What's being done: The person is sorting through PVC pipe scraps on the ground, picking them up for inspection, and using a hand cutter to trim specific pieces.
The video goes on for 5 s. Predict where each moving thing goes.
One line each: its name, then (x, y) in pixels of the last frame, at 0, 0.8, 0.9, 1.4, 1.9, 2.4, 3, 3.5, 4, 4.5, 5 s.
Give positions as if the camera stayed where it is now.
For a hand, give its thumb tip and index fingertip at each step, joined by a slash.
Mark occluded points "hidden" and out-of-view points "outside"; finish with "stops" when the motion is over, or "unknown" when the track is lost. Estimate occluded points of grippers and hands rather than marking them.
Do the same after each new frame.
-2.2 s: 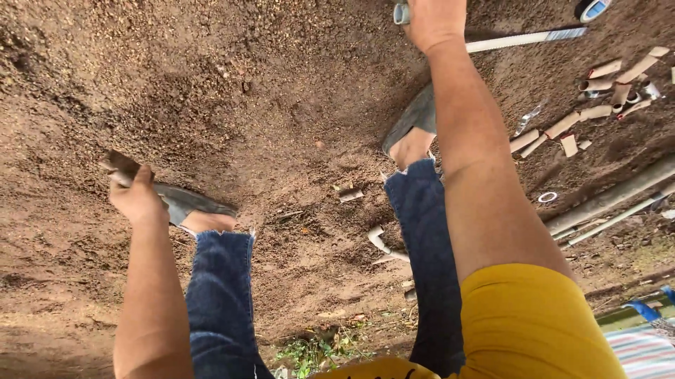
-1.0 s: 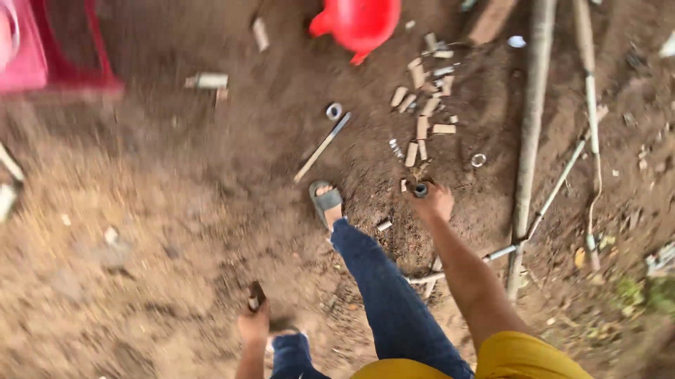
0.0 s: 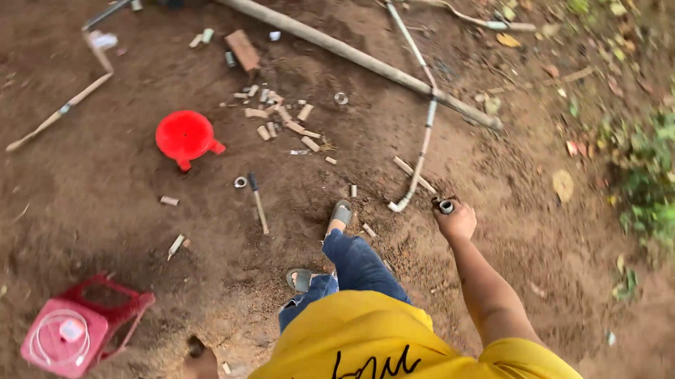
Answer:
brown pipe offcuts: (196, 346) (274, 136) (276, 122) outside outside outside outside outside outside outside hidden
bunch of grey and dark PVC pipe offcuts: (445, 206) (517, 194) (518, 177) (550, 42) (578, 53) (638, 20) outside outside outside outside hidden
left hand: (199, 333)/(208, 347) (282, 143)/(277, 147) (283, 127)/(278, 132) outside outside outside outside outside outside outside outside
right hand: (433, 209)/(445, 205) (507, 189)/(510, 200) (507, 168)/(512, 178) (546, 32)/(549, 41) (570, 41)/(572, 58) (634, 8)/(636, 24) outside outside outside outside outside

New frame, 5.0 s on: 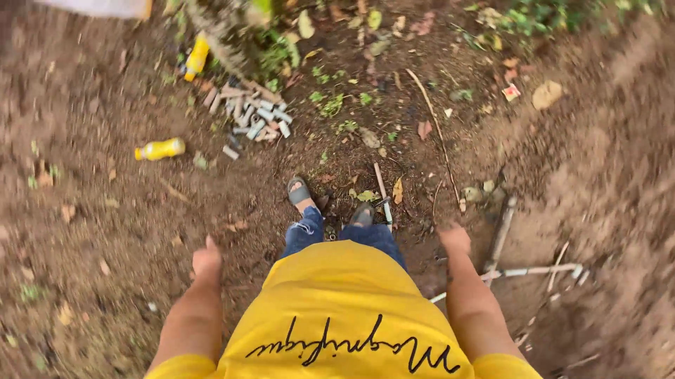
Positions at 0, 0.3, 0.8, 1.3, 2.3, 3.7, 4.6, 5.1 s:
left hand: (214, 239)/(217, 259) (247, 183)/(238, 174) (395, 135)/(389, 149) (549, 147)/(536, 144) outside outside outside outside
right hand: (439, 232)/(445, 224) (468, 270)/(484, 266) (533, 282)/(542, 283) (583, 306)/(558, 308) (604, 354)/(584, 353) (661, 326)/(627, 326) outside outside

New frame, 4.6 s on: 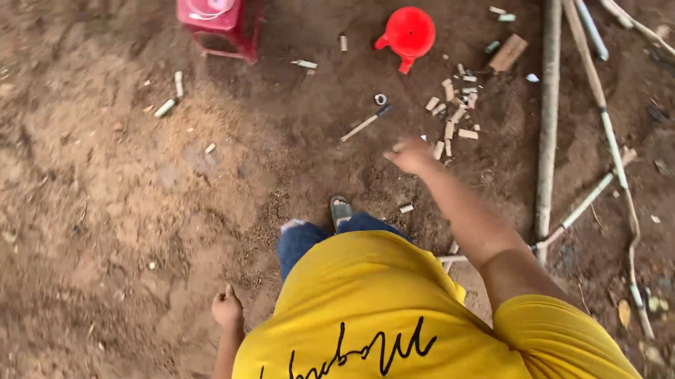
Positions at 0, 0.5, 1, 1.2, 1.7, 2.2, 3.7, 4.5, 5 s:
pale grey-green PVC pipe scraps: (305, 64) (305, 64) (305, 64) (305, 64) (305, 64) (305, 64) (300, 62) (332, 34) (324, 38)
left hand: (227, 284)/(230, 298) (216, 180)/(210, 186) (255, 164)/(253, 165) (274, 143)/(271, 145) (309, 87)/(303, 94) (338, 42)/(324, 46) (301, 62)/(299, 59) (336, 31)/(335, 30) (335, 41)/(324, 30)
right hand: (382, 152)/(395, 164) (354, 199)/(372, 199) (343, 209)/(346, 214) (362, 198)/(365, 204) (380, 160)/(377, 173) (359, 136)/(357, 150) (393, 174)/(402, 176) (396, 170)/(402, 172) (389, 168)/(397, 170)

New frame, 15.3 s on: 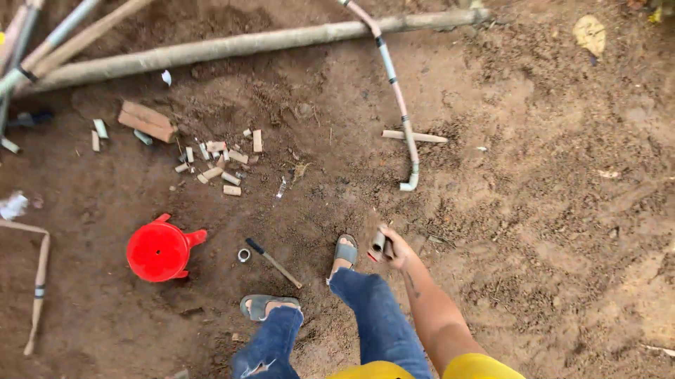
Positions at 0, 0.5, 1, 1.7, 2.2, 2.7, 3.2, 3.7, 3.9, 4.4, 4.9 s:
pale grey-green PVC pipe scraps: hidden (166, 289) (177, 171) outside outside outside outside outside outside outside hidden
bunch of wide tan PVC pipe offcuts: (381, 245) (521, 285) (607, 169) outside outside outside outside outside outside outside hidden
right hand: (378, 226)/(372, 234) (534, 261)/(522, 267) (626, 143)/(624, 161) outside outside outside outside outside outside outside outside

